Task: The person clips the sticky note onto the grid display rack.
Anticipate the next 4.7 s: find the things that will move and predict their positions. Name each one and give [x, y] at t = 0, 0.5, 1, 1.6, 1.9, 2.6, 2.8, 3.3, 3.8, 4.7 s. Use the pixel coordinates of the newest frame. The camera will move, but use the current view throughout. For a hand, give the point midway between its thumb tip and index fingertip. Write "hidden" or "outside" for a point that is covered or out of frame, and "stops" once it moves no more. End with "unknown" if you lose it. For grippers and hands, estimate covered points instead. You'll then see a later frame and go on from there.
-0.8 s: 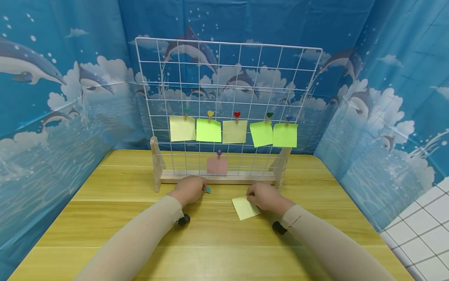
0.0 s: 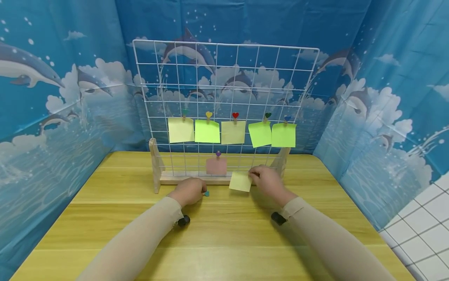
pale yellow sticky note: [241, 181] [242, 168] stops
small clothespin with teal heart: [206, 193] [206, 193] [208, 191] [212, 188] [211, 188] [212, 189] [212, 189] [212, 189] [215, 188] [222, 175]
left hand: [209, 196] [213, 193] [216, 190] [218, 189] [218, 190] [218, 190] [219, 190] [219, 189] [221, 189] [231, 176]
right hand: [256, 175] [257, 162] [257, 157] [257, 159] [258, 158] [261, 156] [259, 160] stops

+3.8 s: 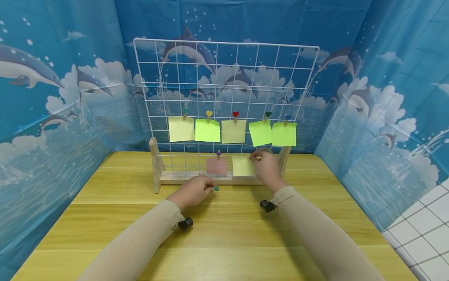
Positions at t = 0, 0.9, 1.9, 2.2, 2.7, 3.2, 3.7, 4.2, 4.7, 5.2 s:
small clothespin with teal heart: [215, 188] [223, 175] hidden hidden hidden hidden hidden hidden hidden hidden
left hand: [222, 189] [231, 175] [242, 156] [247, 152] stops

